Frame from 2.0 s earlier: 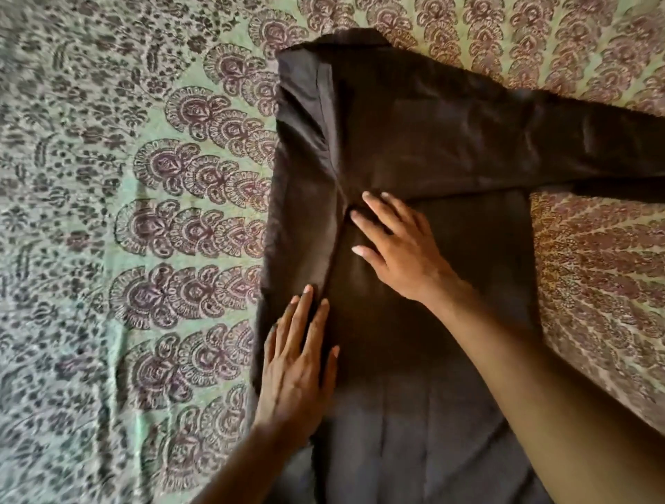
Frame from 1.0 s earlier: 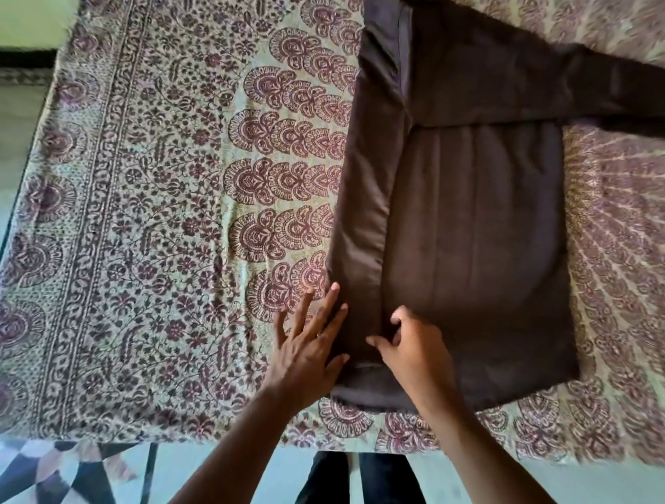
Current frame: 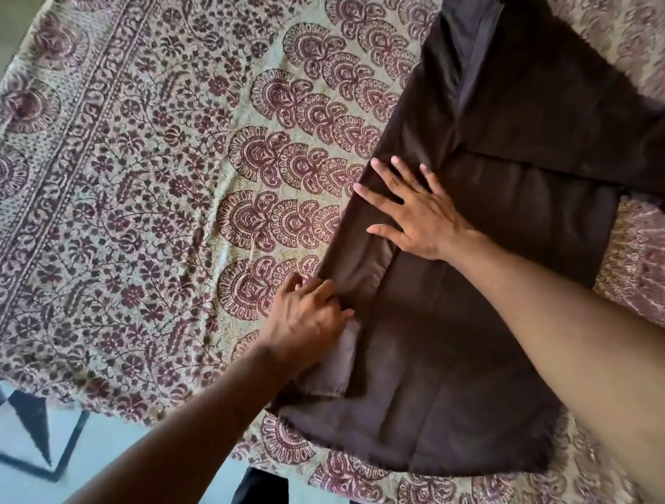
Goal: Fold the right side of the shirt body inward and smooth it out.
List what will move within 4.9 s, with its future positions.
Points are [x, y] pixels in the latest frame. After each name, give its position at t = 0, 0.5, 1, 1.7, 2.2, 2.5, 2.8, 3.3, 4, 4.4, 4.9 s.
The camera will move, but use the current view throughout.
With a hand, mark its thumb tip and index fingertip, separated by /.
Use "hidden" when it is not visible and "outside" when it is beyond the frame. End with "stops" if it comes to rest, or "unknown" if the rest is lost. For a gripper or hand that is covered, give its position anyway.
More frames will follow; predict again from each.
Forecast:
dark brown long-sleeved shirt: [488, 223] [488, 223] [488, 223] [488, 223] [488, 223] [488, 223] [488, 223] [488, 223] [445, 181] [459, 160] [489, 211]
left hand: [346, 306]/[329, 312] [369, 271]/[359, 215] [369, 273]/[357, 215] [368, 273]/[356, 215] [333, 331]/[327, 276] [298, 397]/[292, 342] [298, 389]/[297, 339] [465, 265]/[466, 227] [557, 220]/[552, 171] [545, 225]/[553, 168] [455, 195]/[484, 141]
right hand: [371, 226]/[360, 183] [411, 147]/[404, 102] [405, 89]/[402, 50] [377, 168]/[371, 125] [355, 255]/[354, 208] [321, 364]/[307, 318] [332, 378]/[323, 337] [552, 245]/[548, 233] outside outside [466, 257]/[471, 258]

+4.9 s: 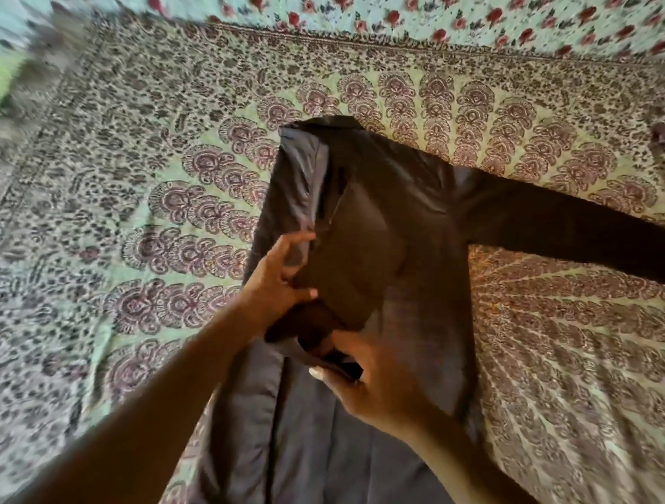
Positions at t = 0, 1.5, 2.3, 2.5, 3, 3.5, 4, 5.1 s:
dark brown long-sleeved shirt: [364, 291] [357, 315] [364, 287] stops
left hand: [312, 297]/[316, 249] [241, 471]/[249, 384] [265, 368]/[260, 319] [263, 372]/[260, 321] [262, 369]/[258, 320] [263, 369]/[259, 319] [259, 381]/[257, 337] [490, 345]/[483, 308]
right hand: [314, 365]/[320, 363] [276, 472]/[266, 425] [304, 255]/[289, 220] [289, 237]/[286, 190] [274, 205]/[276, 162] [269, 270]/[268, 222] [287, 319]/[294, 271] [555, 333]/[557, 319]

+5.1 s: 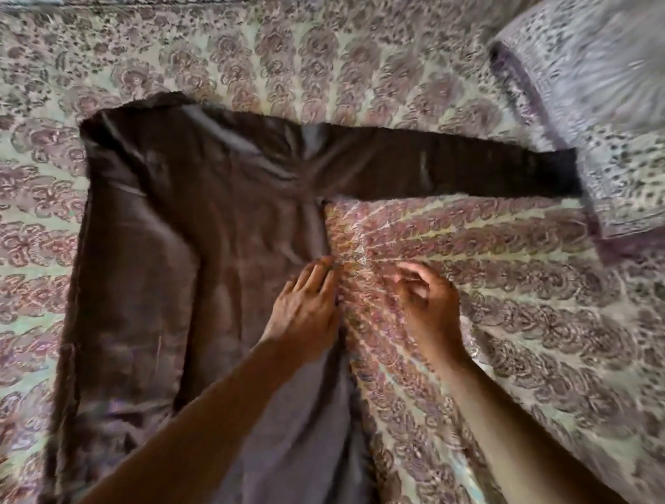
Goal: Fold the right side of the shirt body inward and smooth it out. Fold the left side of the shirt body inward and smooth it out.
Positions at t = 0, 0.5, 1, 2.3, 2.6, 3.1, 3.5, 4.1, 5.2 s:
dark brown long-sleeved shirt: [213, 291] [213, 291] [242, 227] [229, 271] [226, 264] [209, 267] [213, 298] [199, 292] [189, 322]
left hand: [340, 308]/[334, 271] [440, 271]/[421, 222] [452, 261]/[423, 217] outside outside [37, 251]/[39, 215] [130, 256]/[154, 242] [271, 288]/[258, 245] [229, 437]/[232, 380]
right hand: [397, 277]/[397, 263] [541, 192]/[560, 198] [529, 160]/[543, 160] [178, 191]/[195, 186] [129, 190]/[150, 178] [204, 243]/[206, 215] [265, 286]/[273, 249] [284, 427]/[293, 382] outside/[291, 499]

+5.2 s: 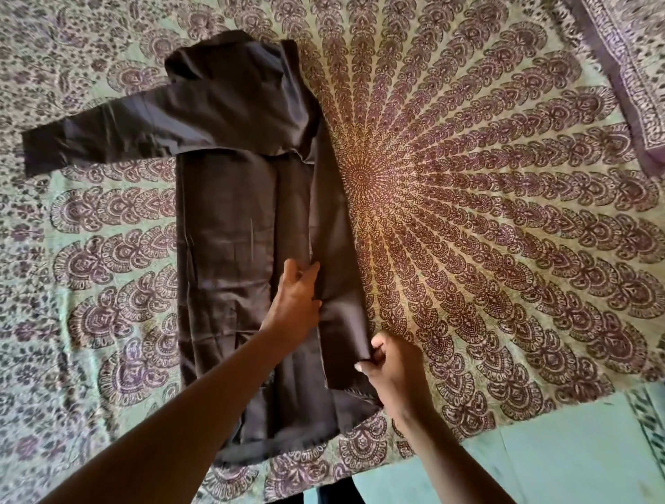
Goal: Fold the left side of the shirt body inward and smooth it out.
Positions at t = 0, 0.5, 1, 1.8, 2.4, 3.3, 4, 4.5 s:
dark brown long-sleeved shirt: [265, 234] [269, 227] [269, 227] [273, 215] [267, 227] [259, 232] stops
left hand: [315, 306]/[314, 265] [333, 355]/[308, 269] [329, 359]/[306, 276] [255, 126]/[258, 123] [281, 137]/[259, 139] [335, 305]/[325, 275] [333, 372]/[334, 341] [334, 350]/[334, 333]
right hand: [354, 364]/[368, 349] [347, 320]/[326, 282] [324, 214]/[310, 174] [332, 215]/[314, 183] [332, 214]/[317, 180] [332, 219]/[318, 182] [352, 328]/[315, 312] [338, 249]/[308, 223]

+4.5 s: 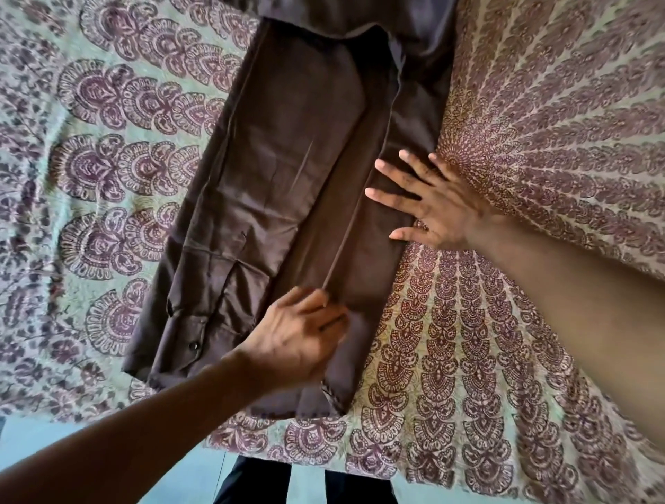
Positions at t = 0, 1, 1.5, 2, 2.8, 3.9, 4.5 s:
dark brown long-sleeved shirt: [306, 171] [306, 171] [306, 171] [315, 148] [334, 144] [329, 143] [329, 143]
left hand: [331, 335]/[339, 317] [405, 175]/[399, 129] [407, 114]/[410, 102] outside outside [407, 132]/[405, 40] [395, 124]/[402, 106]
right hand: [390, 230]/[371, 183] [419, 138]/[402, 100] [428, 116]/[415, 72] [430, 116]/[415, 73] [430, 118]/[422, 77] [448, 16]/outside [365, 224]/[380, 178]

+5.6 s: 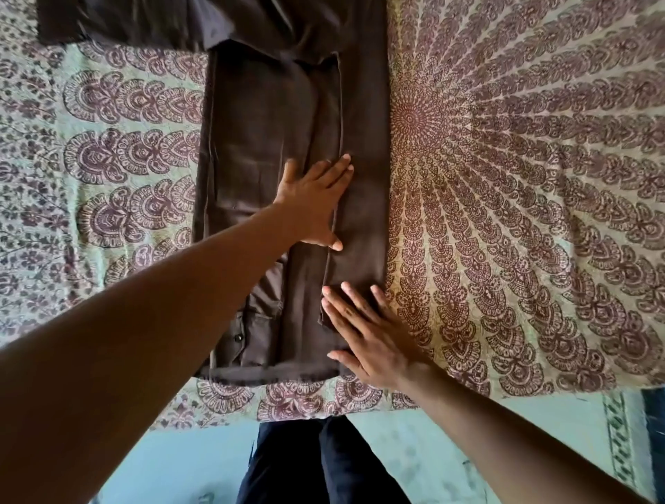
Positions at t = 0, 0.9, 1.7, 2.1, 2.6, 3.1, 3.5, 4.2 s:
dark brown long-sleeved shirt: [291, 151] [291, 151] [322, 120] [315, 143] [300, 174] [300, 178] [302, 166] [302, 171]
left hand: [343, 248]/[351, 163] [153, 81]/[119, 57] outside [290, 122]/[287, 108] [290, 264]/[305, 249] [282, 313]/[317, 297] [301, 299]/[308, 280] [296, 294]/[302, 236]
right hand: [332, 348]/[330, 297] [219, 85]/[237, 62] [203, 29]/[223, 51] [315, 29]/[293, 47] [338, 232]/[343, 222] [328, 285]/[353, 252] [333, 303]/[354, 270] [321, 315]/[347, 253]

